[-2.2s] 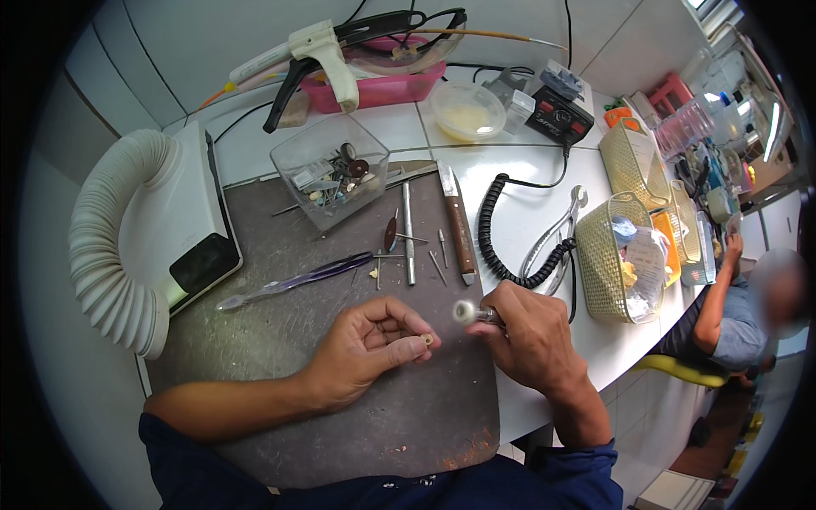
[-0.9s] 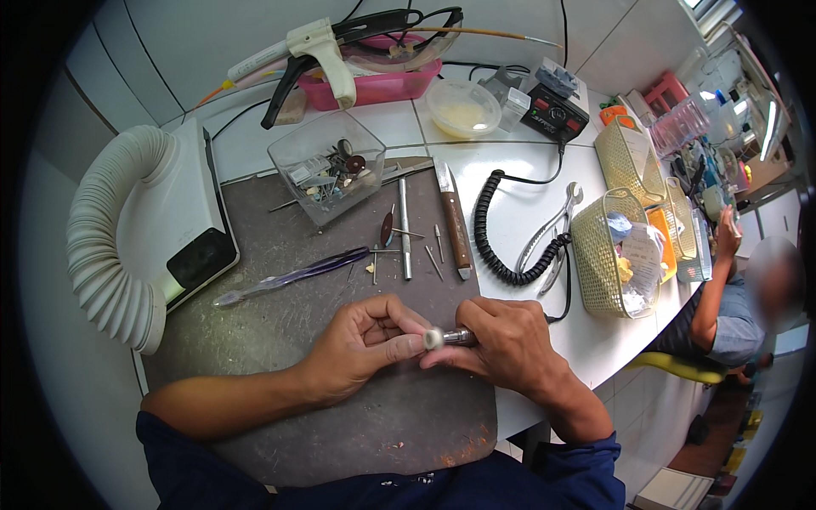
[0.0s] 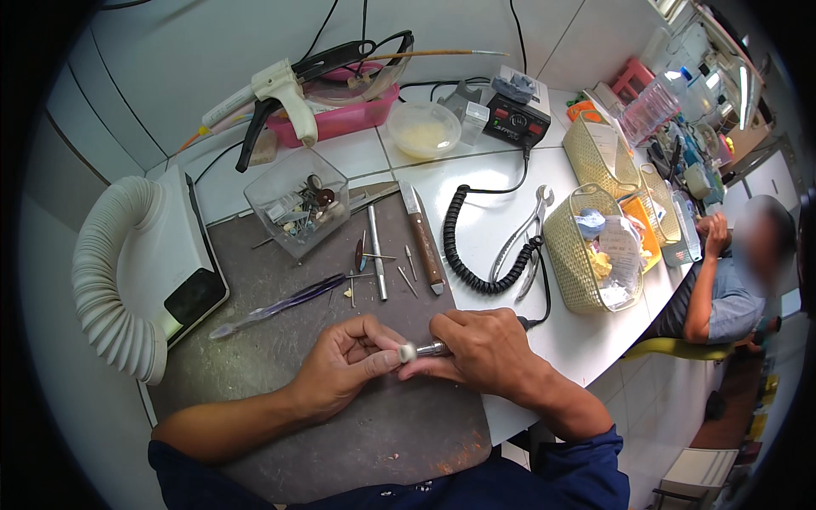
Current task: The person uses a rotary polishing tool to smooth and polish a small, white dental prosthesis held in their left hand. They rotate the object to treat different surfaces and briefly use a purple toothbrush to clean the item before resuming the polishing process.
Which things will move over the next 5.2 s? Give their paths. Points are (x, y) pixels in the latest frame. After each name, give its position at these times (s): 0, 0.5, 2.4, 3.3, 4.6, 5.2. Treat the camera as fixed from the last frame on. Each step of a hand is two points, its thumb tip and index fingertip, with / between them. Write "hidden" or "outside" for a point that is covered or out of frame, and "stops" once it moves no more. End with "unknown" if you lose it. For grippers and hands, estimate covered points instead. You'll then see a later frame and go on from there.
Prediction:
rotary polishing handpiece: (440, 348) (438, 350) (422, 340) (425, 333) (434, 342) (437, 340)
left hand: (398, 359)/(390, 351) (397, 359)/(389, 350) (380, 351)/(372, 340) (381, 349)/(371, 338) (389, 349)/(388, 344) (395, 352)/(388, 345)
right hand: (407, 376)/(452, 343) (408, 374)/(453, 346) (400, 368)/(438, 332) (397, 365)/(438, 327) (403, 369)/(449, 333) (406, 368)/(451, 334)

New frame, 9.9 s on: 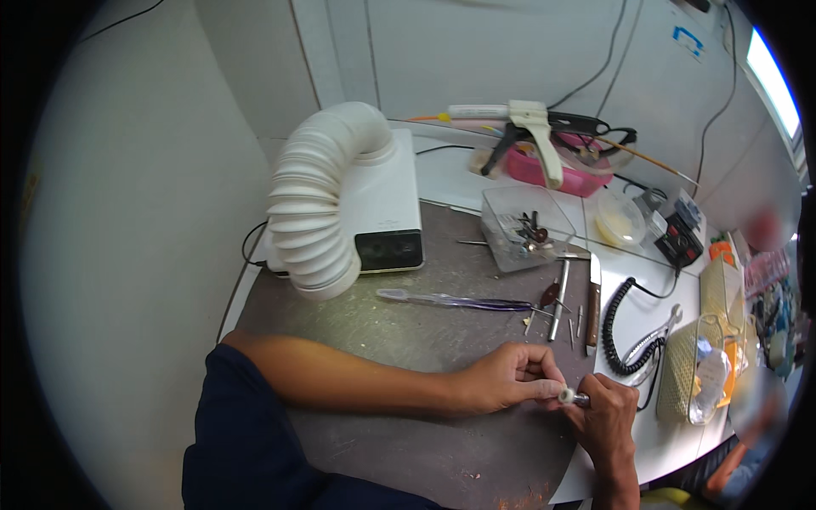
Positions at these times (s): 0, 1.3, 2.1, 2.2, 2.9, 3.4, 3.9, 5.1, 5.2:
left hand: (558, 390)/(556, 390) (559, 392)/(557, 392) (553, 394)/(549, 391) (553, 397)/(551, 392) (550, 392)/(555, 383) (552, 392)/(553, 385) (552, 392)/(551, 381) (552, 394)/(549, 372) (551, 395)/(549, 371)

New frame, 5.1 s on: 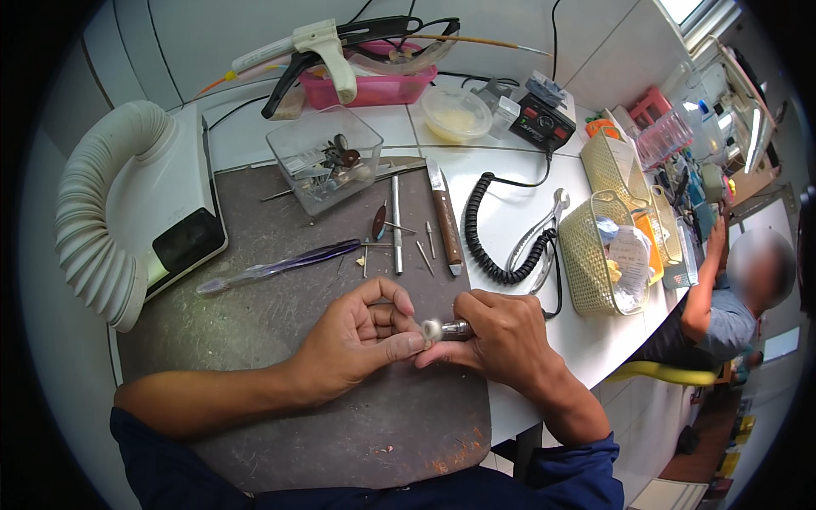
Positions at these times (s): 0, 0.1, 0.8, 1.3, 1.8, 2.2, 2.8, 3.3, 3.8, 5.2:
rotary polishing handpiece: (459, 330) (459, 331) (461, 335) (475, 323) (463, 329) (467, 334) (472, 329) (480, 323) (469, 332) (459, 334)
small white dental prosthesis: (423, 338) (423, 338) (422, 331) (419, 322) (424, 337) (420, 329) (415, 321) (408, 312) (424, 338) (419, 336)
left hand: (420, 340)/(409, 313) (419, 340)/(408, 312) (418, 336)/(414, 323) (412, 325)/(418, 318) (418, 341)/(413, 330) (415, 332)/(423, 320) (410, 325)/(420, 315) (412, 321)/(412, 306) (417, 344)/(419, 330) (415, 343)/(411, 327)

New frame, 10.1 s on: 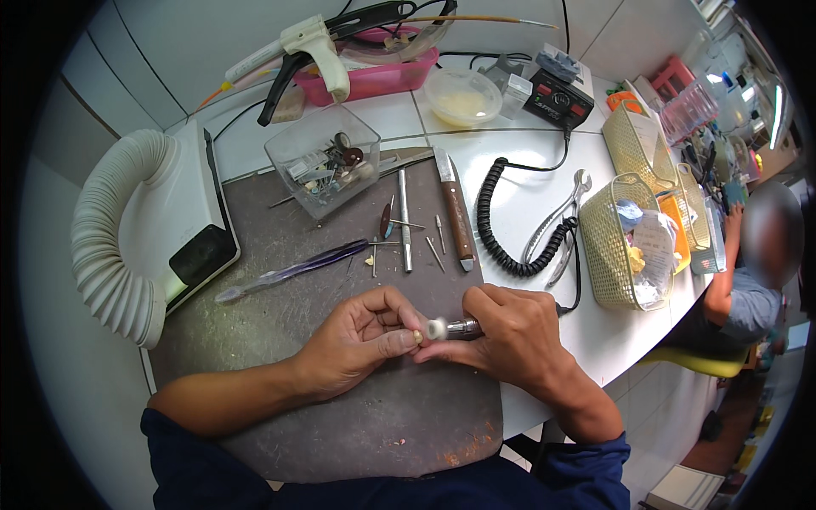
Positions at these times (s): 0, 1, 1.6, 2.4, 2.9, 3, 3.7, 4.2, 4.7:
rotary polishing handpiece: (467, 329) (460, 338) (456, 342) (458, 340) (458, 332) (459, 339) (460, 330) (461, 337) (461, 343)
left hand: (412, 342)/(411, 326) (416, 347)/(409, 334) (419, 350)/(408, 336) (420, 352)/(409, 338) (420, 354)/(407, 340) (421, 355)/(408, 340) (421, 348)/(411, 334) (423, 351)/(414, 336) (424, 354)/(415, 339)

